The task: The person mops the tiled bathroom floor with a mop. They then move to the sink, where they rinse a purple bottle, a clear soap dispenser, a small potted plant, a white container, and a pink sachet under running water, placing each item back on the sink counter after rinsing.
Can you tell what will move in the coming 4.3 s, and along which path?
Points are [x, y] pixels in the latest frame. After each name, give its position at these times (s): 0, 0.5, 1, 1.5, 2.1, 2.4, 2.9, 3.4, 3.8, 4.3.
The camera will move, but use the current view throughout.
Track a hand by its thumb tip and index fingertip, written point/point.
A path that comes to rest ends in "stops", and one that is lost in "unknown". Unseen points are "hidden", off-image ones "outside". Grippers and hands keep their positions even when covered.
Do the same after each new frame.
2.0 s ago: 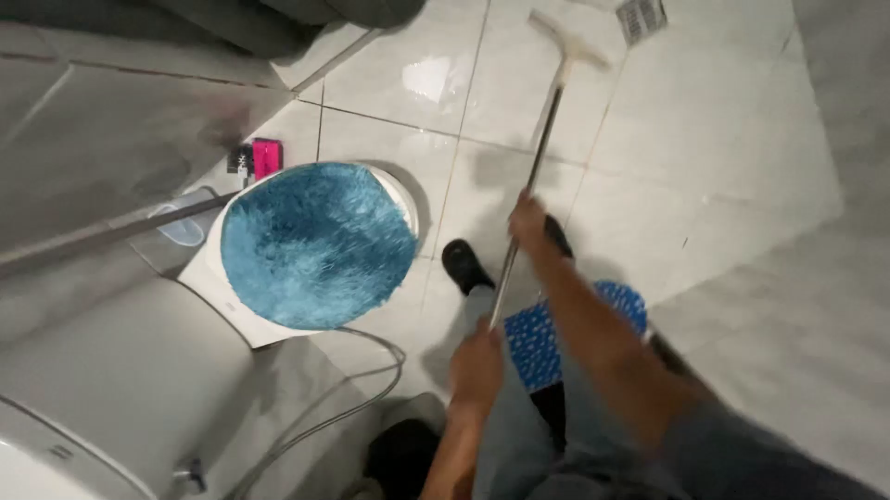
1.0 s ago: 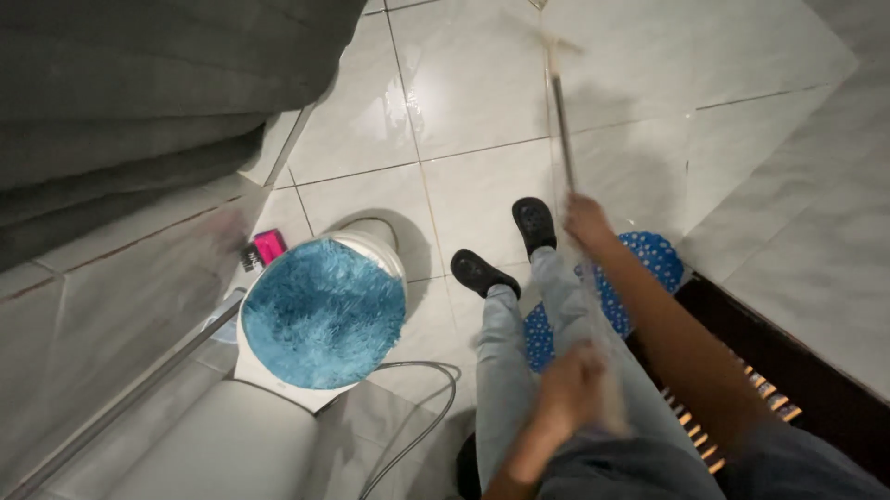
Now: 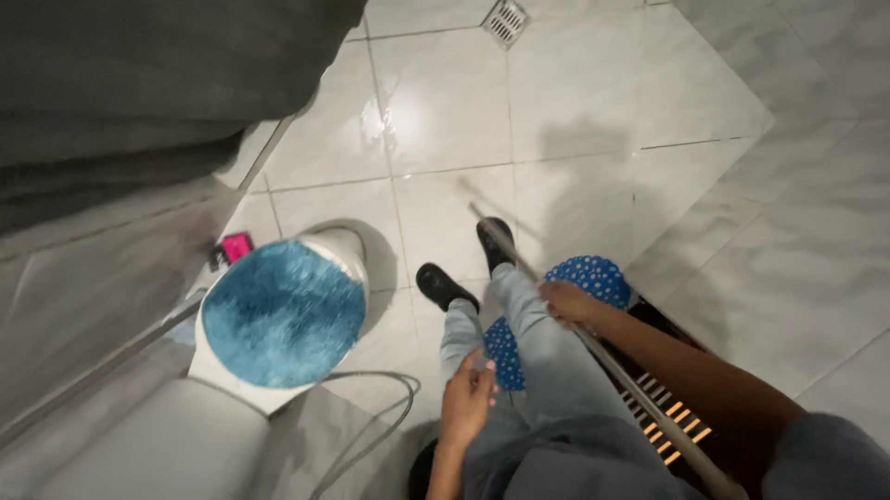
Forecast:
long-handled squeegee mop: [573, 319] [443, 227] [550, 248] [566, 109] [502, 129] [438, 170] [338, 187] [286, 158] [258, 189] [114, 330]
left hand: [491, 364]/[482, 350] [284, 342]/[284, 328] [237, 196]/[236, 186] [300, 236]/[299, 236] [281, 284]/[285, 281] [160, 270]/[165, 261] [148, 302]/[155, 295] [196, 321]/[203, 316] [150, 291]/[139, 275] outside
right hand: [541, 288]/[542, 299] [426, 201]/[428, 216] [549, 231]/[536, 240] [576, 85]/[547, 99] [493, 109]/[494, 130] [422, 151]/[424, 169] [322, 178]/[328, 190] [273, 159]/[278, 166] [246, 191]/[253, 200] [186, 295]/[195, 290]

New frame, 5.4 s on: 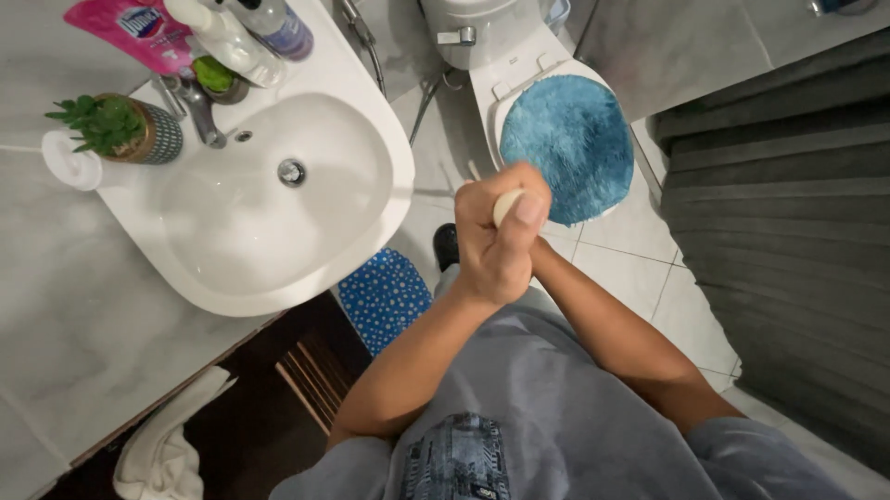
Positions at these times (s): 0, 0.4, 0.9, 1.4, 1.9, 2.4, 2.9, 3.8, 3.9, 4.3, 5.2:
long-handled squeegee mop: [509, 208] [490, 206] [507, 205] [483, 197] [475, 181] [530, 238] [631, 302] [586, 264] [557, 260] [567, 261] [613, 313]
left hand: [544, 206]/[542, 220] [526, 214]/[509, 238] [600, 248]/[587, 261] [512, 200]/[515, 200] [560, 218]/[538, 195] [629, 277]/[623, 273] [694, 335]/[669, 336] [569, 271]/[549, 253] [549, 244]/[556, 254] [555, 229]/[563, 247] [599, 270]/[599, 282]
right hand: [486, 189]/[502, 206] [485, 205]/[501, 223] [487, 184]/[507, 189] [466, 198]/[475, 171] [490, 210]/[500, 164] [672, 303]/[687, 259] [856, 392]/[859, 369] [669, 396]/[686, 393] [665, 401]/[679, 395] [706, 443]/[719, 430] [789, 491]/[803, 488]

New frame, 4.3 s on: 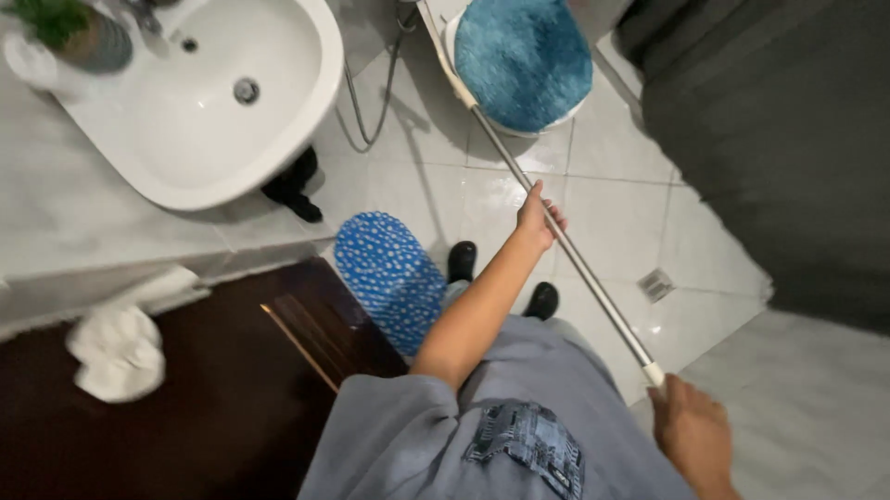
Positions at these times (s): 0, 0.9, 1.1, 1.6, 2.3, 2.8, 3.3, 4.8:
long-handled squeegee mop: [542, 208] [579, 261] [596, 281] [607, 308] [579, 305] [552, 251] [411, 183] outside
left hand: [540, 179]/[548, 200] [574, 220]/[572, 232] [590, 240]/[585, 267] [603, 274]/[605, 290] [577, 269]/[576, 287] [492, 298]/[498, 295] [341, 250]/[352, 247] [242, 192]/[249, 191]
right hand: [651, 394]/[667, 383] [730, 451]/[747, 452] [744, 487]/[755, 492] outside outside [632, 333]/[633, 317] [448, 219]/[439, 206] outside

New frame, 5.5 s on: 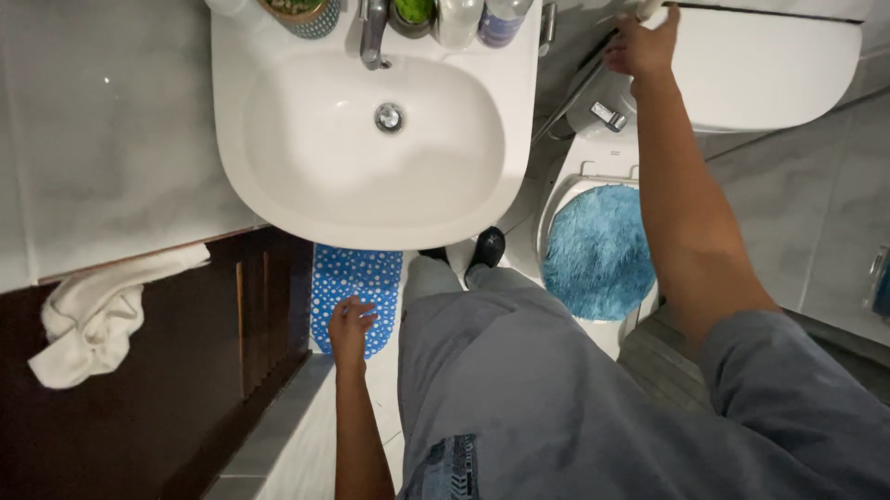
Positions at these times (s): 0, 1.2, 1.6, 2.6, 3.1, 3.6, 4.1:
long-handled squeegee mop: [591, 72] [536, 59] stops
purple pump bottle: [503, 19] [418, 177] [364, 154] [350, 144] [349, 138] [345, 137] [354, 130]
chrome faucet lever: [374, 11] [341, 9] [318, 7] outside stops
left hand: [356, 304]/[358, 297] [320, 18]/[314, 38] [302, 37]/[295, 59] [339, 108]/[338, 104] [346, 120]/[322, 94] [334, 126]/[312, 92] [319, 99]/[325, 108]
right hand: [621, 19]/outside [377, 184]/[419, 154] [323, 162]/[366, 139] [300, 5]/[319, 19] [348, 65]/[357, 69] [311, 59]/[328, 75] [337, 67]/[340, 71]

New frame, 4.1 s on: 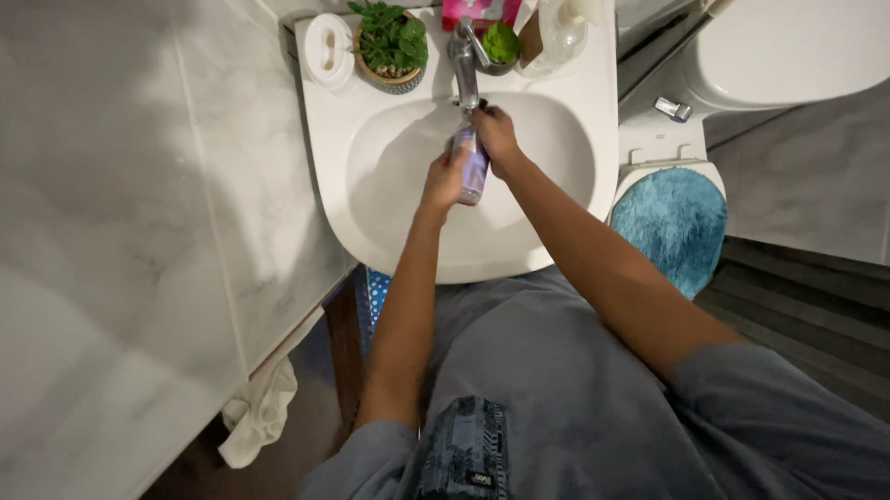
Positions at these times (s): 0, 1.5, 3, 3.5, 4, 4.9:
purple pump bottle: [470, 164] [472, 157] [471, 168] [467, 178] [463, 186] [473, 153]
left hand: [471, 145]/[462, 151] [472, 152]/[469, 158] [455, 141]/[452, 134] [473, 147]/[465, 138] [490, 162]/[471, 140] [472, 112]/[467, 102]
right hand: [474, 110]/[471, 113] [479, 111]/[480, 117] [468, 128]/[465, 131] [468, 123]/[469, 124] [462, 134]/[468, 123] [480, 94]/[492, 48]

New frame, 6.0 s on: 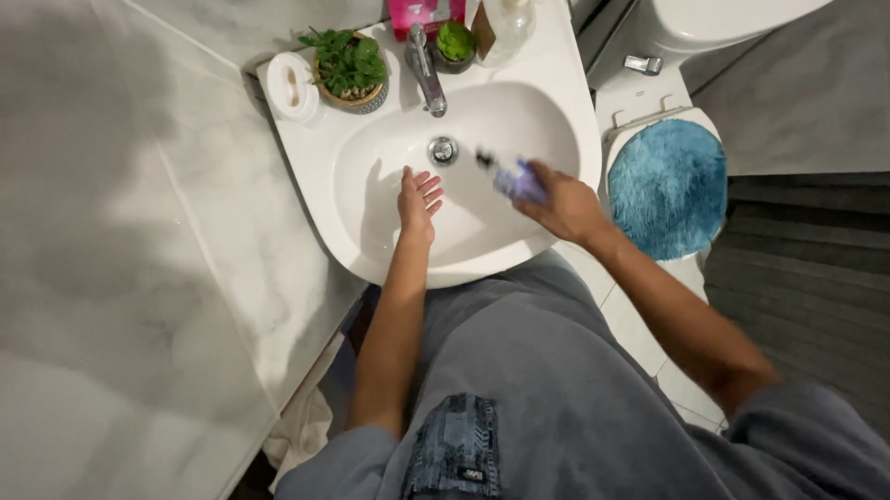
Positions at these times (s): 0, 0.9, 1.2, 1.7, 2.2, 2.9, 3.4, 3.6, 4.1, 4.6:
purple pump bottle: [519, 181] [474, 206] [429, 177] [489, 178] [476, 194] [478, 221] [476, 216] [476, 217] [488, 198] [513, 177]
left hand: [406, 171]/[429, 174] [468, 180]/[465, 175] [403, 168]/[407, 171] [406, 193]/[456, 207] [451, 175]/[471, 185] [479, 234]/[496, 204] [477, 237]/[497, 214] [473, 235]/[502, 218] [504, 240]/[482, 203] [459, 205]/[451, 213]
right hand: [519, 207]/[531, 159] [484, 242]/[487, 191] [547, 157]/[550, 145] [483, 189]/[509, 158] [486, 227]/[505, 180] [475, 197]/[468, 171] [464, 204]/[453, 169] [468, 199]/[454, 170] [472, 193]/[480, 159] [508, 157]/[511, 152]

